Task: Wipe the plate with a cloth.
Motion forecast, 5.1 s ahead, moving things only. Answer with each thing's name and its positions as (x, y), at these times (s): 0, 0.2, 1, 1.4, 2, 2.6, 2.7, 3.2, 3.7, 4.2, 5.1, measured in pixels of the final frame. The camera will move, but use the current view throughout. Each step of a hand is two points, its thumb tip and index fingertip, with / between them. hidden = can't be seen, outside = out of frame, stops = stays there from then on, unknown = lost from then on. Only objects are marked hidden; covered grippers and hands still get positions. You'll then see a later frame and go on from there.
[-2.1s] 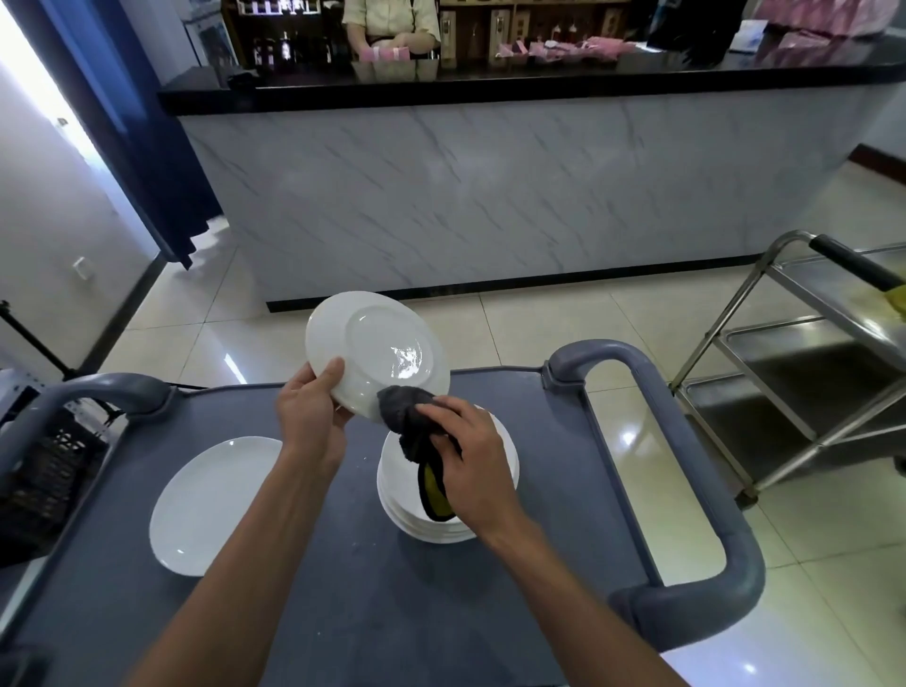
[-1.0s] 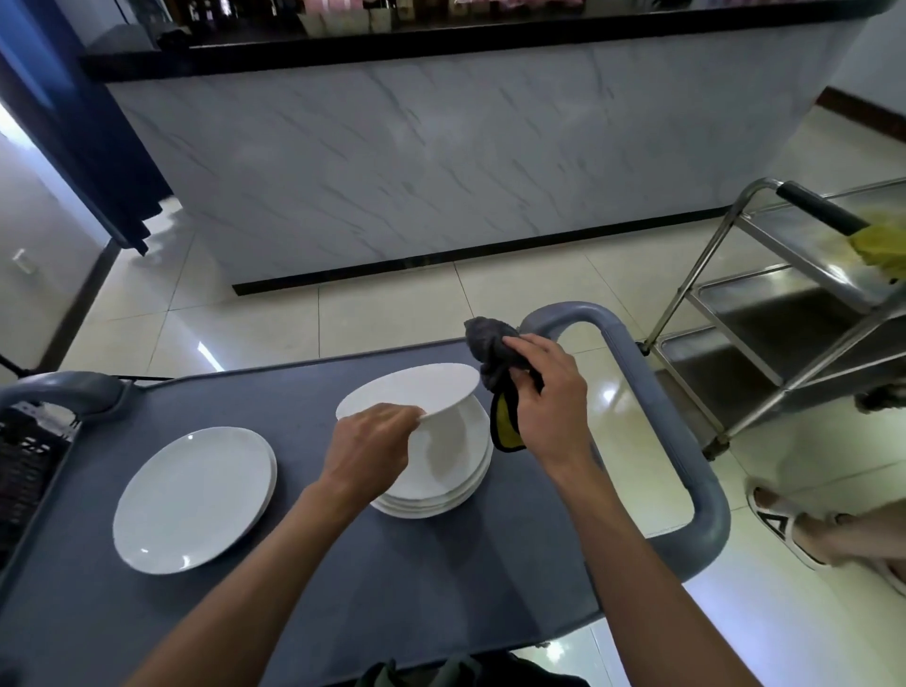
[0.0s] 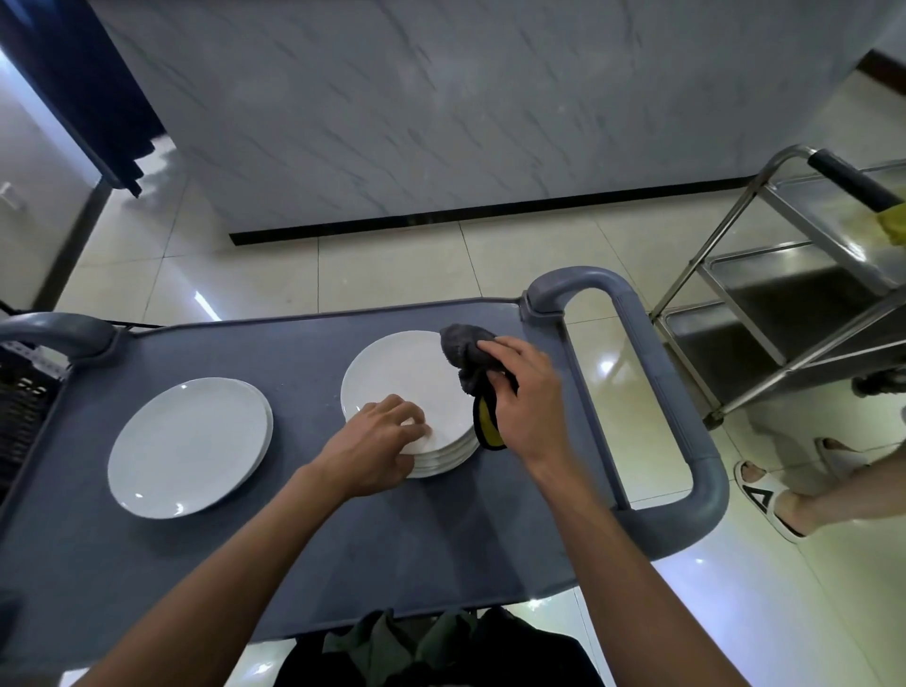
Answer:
dark gray and yellow cloth: (474, 373) (468, 377) (391, 377) (242, 390) (134, 435) (168, 433) (167, 433) (160, 426) (154, 431) (154, 383) (295, 345)
white round plate: (409, 391) (408, 391) (407, 411) stops
white round plate: (188, 446) (188, 446) (188, 446) (188, 446) (188, 446) (188, 446) (188, 446) (190, 439) (187, 440) (205, 411) (288, 314)
left hand: (405, 454)/(426, 433) (411, 452)/(428, 431) (351, 446)/(360, 426) (197, 452)/(203, 432) (121, 468)/(109, 465) (126, 477)/(112, 465) (127, 475)/(113, 462) (126, 460)/(114, 443) (125, 472)/(129, 427) (139, 444)/(140, 394) (241, 363)/(233, 318)
right hand: (499, 372)/(487, 343) (493, 376)/(479, 348) (418, 372)/(398, 346) (266, 386)/(241, 362) (159, 427)/(137, 412) (181, 471)/(161, 430) (180, 468)/(161, 427) (176, 459)/(164, 415) (172, 464)/(154, 422) (181, 407)/(150, 374) (312, 364)/(302, 314)

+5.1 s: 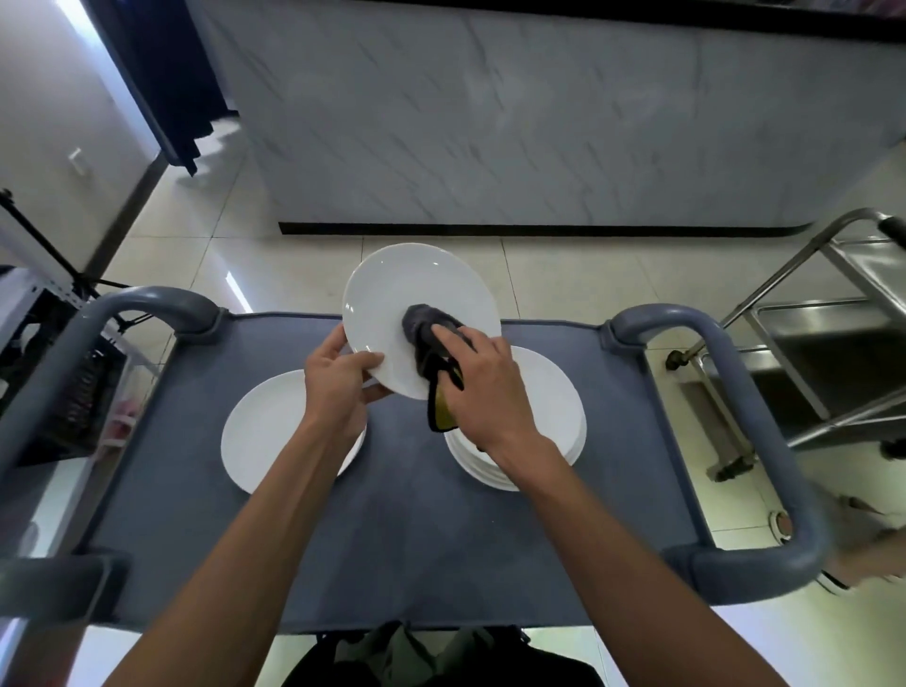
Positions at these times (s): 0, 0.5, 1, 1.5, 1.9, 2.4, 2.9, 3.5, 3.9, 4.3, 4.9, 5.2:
dark gray and yellow cloth: (432, 351) (496, 370) (552, 320) (510, 359) (517, 357) (560, 312) (532, 383) (546, 371) (568, 322) (569, 313) (583, 339) (595, 341)
white round plate: (420, 320) (456, 329) (525, 368) (535, 371) (545, 382) (524, 366) (506, 334) (508, 348) (532, 373) (532, 383) (522, 385) (521, 375)
left hand: (380, 362)/(375, 319) (420, 373)/(410, 330) (486, 402)/(491, 353) (498, 404)/(504, 357) (503, 412)/(515, 367) (484, 403)/(492, 353) (479, 380)/(469, 335) (471, 380)/(464, 335) (494, 394)/(493, 346) (489, 401)/(503, 348) (475, 391)/(498, 343) (480, 375)/(506, 326)
right hand: (446, 371)/(442, 323) (515, 389)/(503, 347) (576, 343)/(562, 304) (535, 384)/(510, 348) (540, 384)/(520, 346) (584, 339)/(567, 298) (552, 402)/(539, 359) (567, 389)/(553, 351) (588, 338)/(580, 299) (583, 328)/(582, 282) (582, 346)/(587, 287) (593, 346)/(604, 295)

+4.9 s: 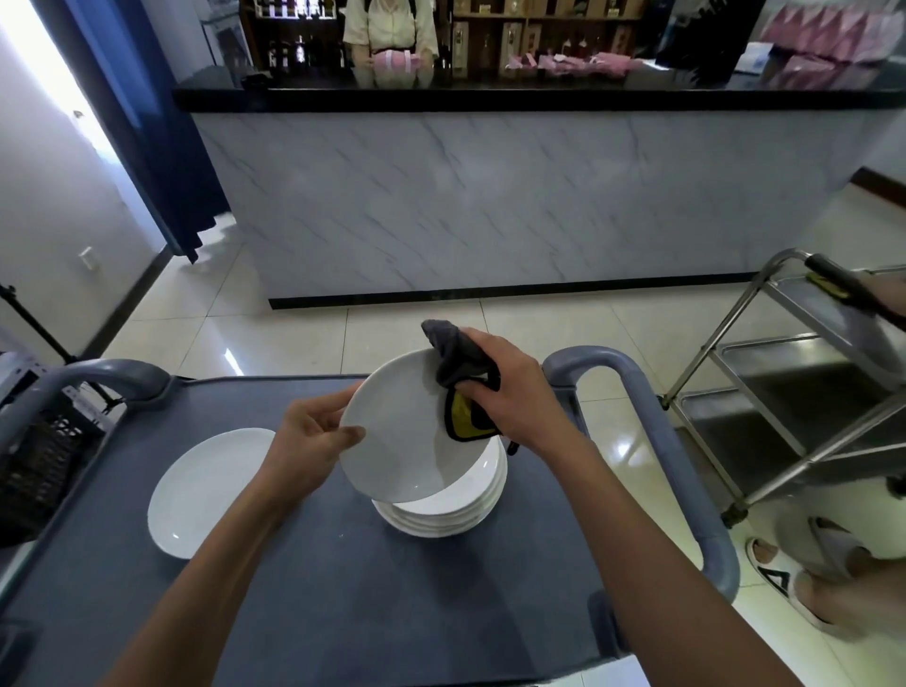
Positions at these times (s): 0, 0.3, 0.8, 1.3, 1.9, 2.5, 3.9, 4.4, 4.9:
dark gray and yellow cloth: (462, 377) (473, 378) (471, 372) (455, 389) (437, 453) (413, 446) (440, 400) (401, 428) (466, 401)
white round plate: (416, 425) (413, 415) (419, 403) (408, 413) (393, 417) (405, 425) (400, 380) (389, 381) (389, 395)
left hand: (363, 432)/(376, 384) (365, 416)/(380, 368) (373, 412)/(375, 378) (346, 393)/(387, 432) (345, 431)/(352, 417) (372, 433)/(377, 412) (361, 407)/(362, 383) (349, 404)/(352, 384) (334, 416)/(346, 390)
right hand: (462, 383)/(460, 330) (473, 383)/(475, 336) (501, 389)/(483, 340) (488, 390)/(468, 363) (467, 446)/(443, 427) (442, 449)/(422, 415) (463, 402)/(449, 374) (427, 438)/(411, 408) (490, 396)/(474, 366)

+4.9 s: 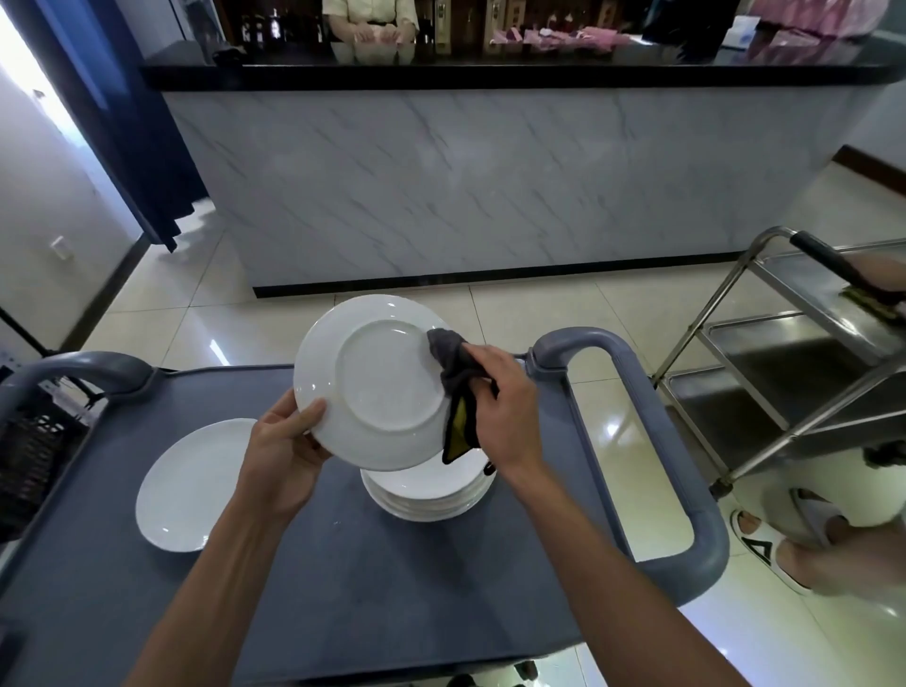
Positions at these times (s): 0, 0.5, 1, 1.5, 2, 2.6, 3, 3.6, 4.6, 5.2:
dark gray and yellow cloth: (457, 385) (407, 348) (374, 360) (458, 380) (401, 406) (475, 402) (518, 402) (526, 413) (493, 444) (403, 425)
white round plate: (379, 381) (401, 413) (397, 422) (366, 371) (366, 343) (386, 360) (439, 385) (431, 420) (422, 442) (416, 444)
left hand: (324, 403)/(334, 377) (349, 416)/(361, 387) (353, 420)/(361, 391) (315, 399)/(319, 376) (324, 369)/(323, 347) (352, 369)/(354, 359) (407, 400)/(423, 389) (419, 462)/(439, 456) (418, 512)/(433, 492) (335, 492)/(342, 473)
right hand: (482, 380)/(465, 349) (436, 345)/(407, 318) (405, 356)/(373, 331) (471, 361)/(455, 326) (430, 414)/(413, 374) (507, 405)/(486, 368) (549, 402)/(534, 365) (554, 415)/(544, 377) (523, 442)/(501, 412) (436, 421)/(409, 392)

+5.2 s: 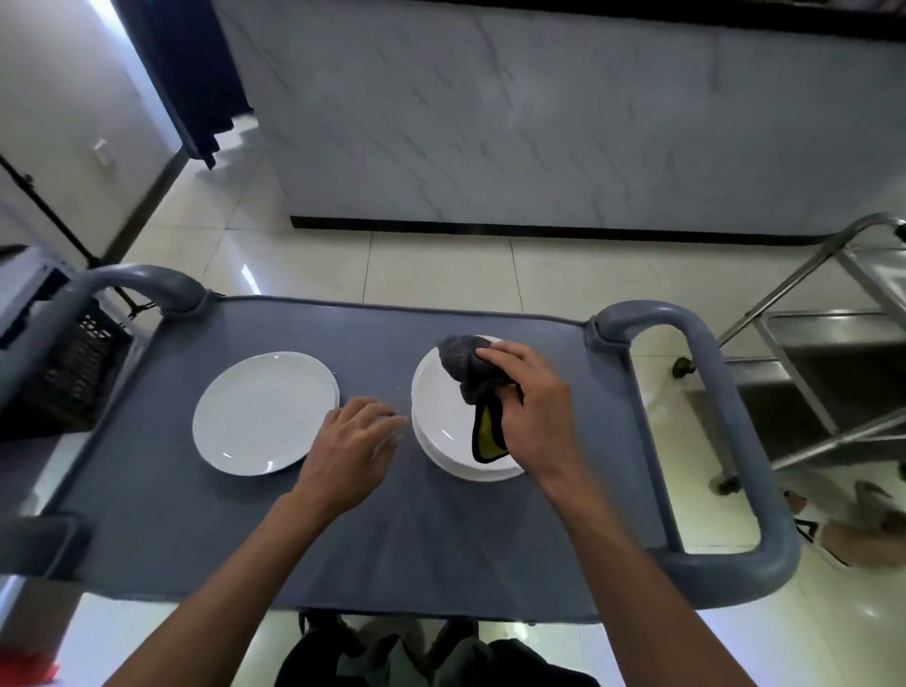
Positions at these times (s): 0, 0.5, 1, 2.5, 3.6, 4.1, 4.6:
dark gray and yellow cloth: (476, 385) (286, 370) (232, 401) (235, 364) (451, 345) (487, 353) (531, 300)
white round plate: (265, 412) (265, 412) (265, 412) (288, 382) (429, 327) (467, 323) (487, 353)
left hand: (391, 441)/(400, 423) (220, 422)/(212, 406) (216, 438)/(199, 425) (225, 411)/(239, 370) (388, 374)/(386, 325) (427, 373)/(427, 327) (443, 391)/(447, 341)
right hand: (511, 385)/(485, 352) (325, 366)/(289, 341) (258, 399)/(236, 380) (266, 400)/(237, 354) (464, 370)/(466, 318) (506, 381)/(500, 333) (550, 325)/(545, 281)

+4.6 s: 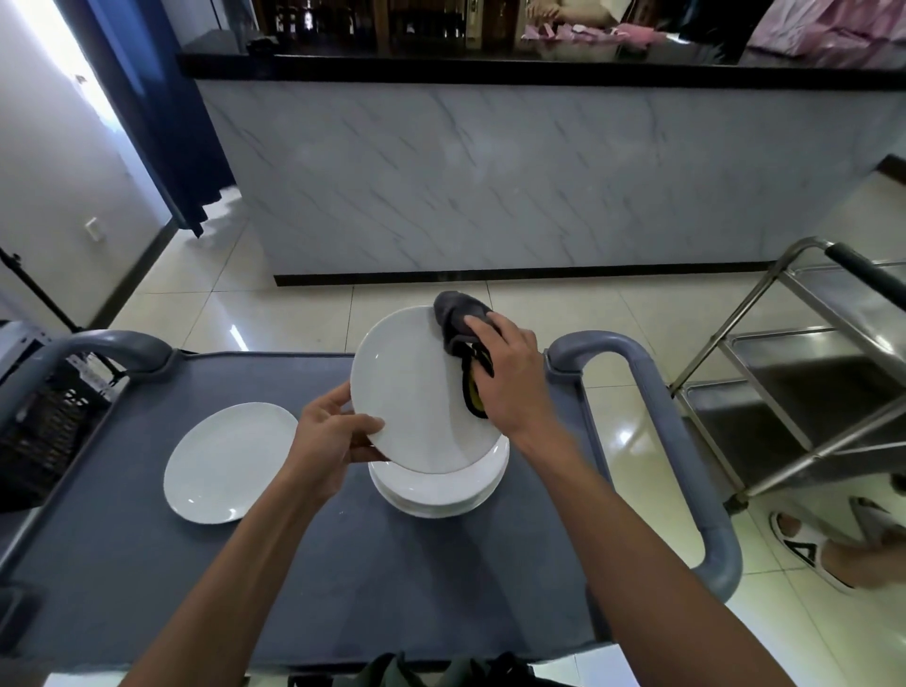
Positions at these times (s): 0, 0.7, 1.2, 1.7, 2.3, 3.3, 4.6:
dark gray and yellow cloth: (462, 337) (401, 396) (412, 351) (468, 364) (398, 404) (462, 336) (461, 367)
white round plate: (428, 390) (422, 394) (446, 417) (418, 396) (406, 374) (428, 413) (413, 392)
left hand: (381, 429)/(384, 381) (378, 435)/(382, 384) (390, 453)/(402, 400) (370, 445)/(368, 389) (365, 431)/(365, 383) (371, 443)/(384, 391) (340, 400)/(358, 389)
right hand: (481, 358)/(473, 318) (427, 424)/(407, 381) (438, 379)/(420, 336) (485, 394)/(477, 350) (414, 436)/(408, 388) (475, 359)/(477, 307) (472, 387)/(473, 354)

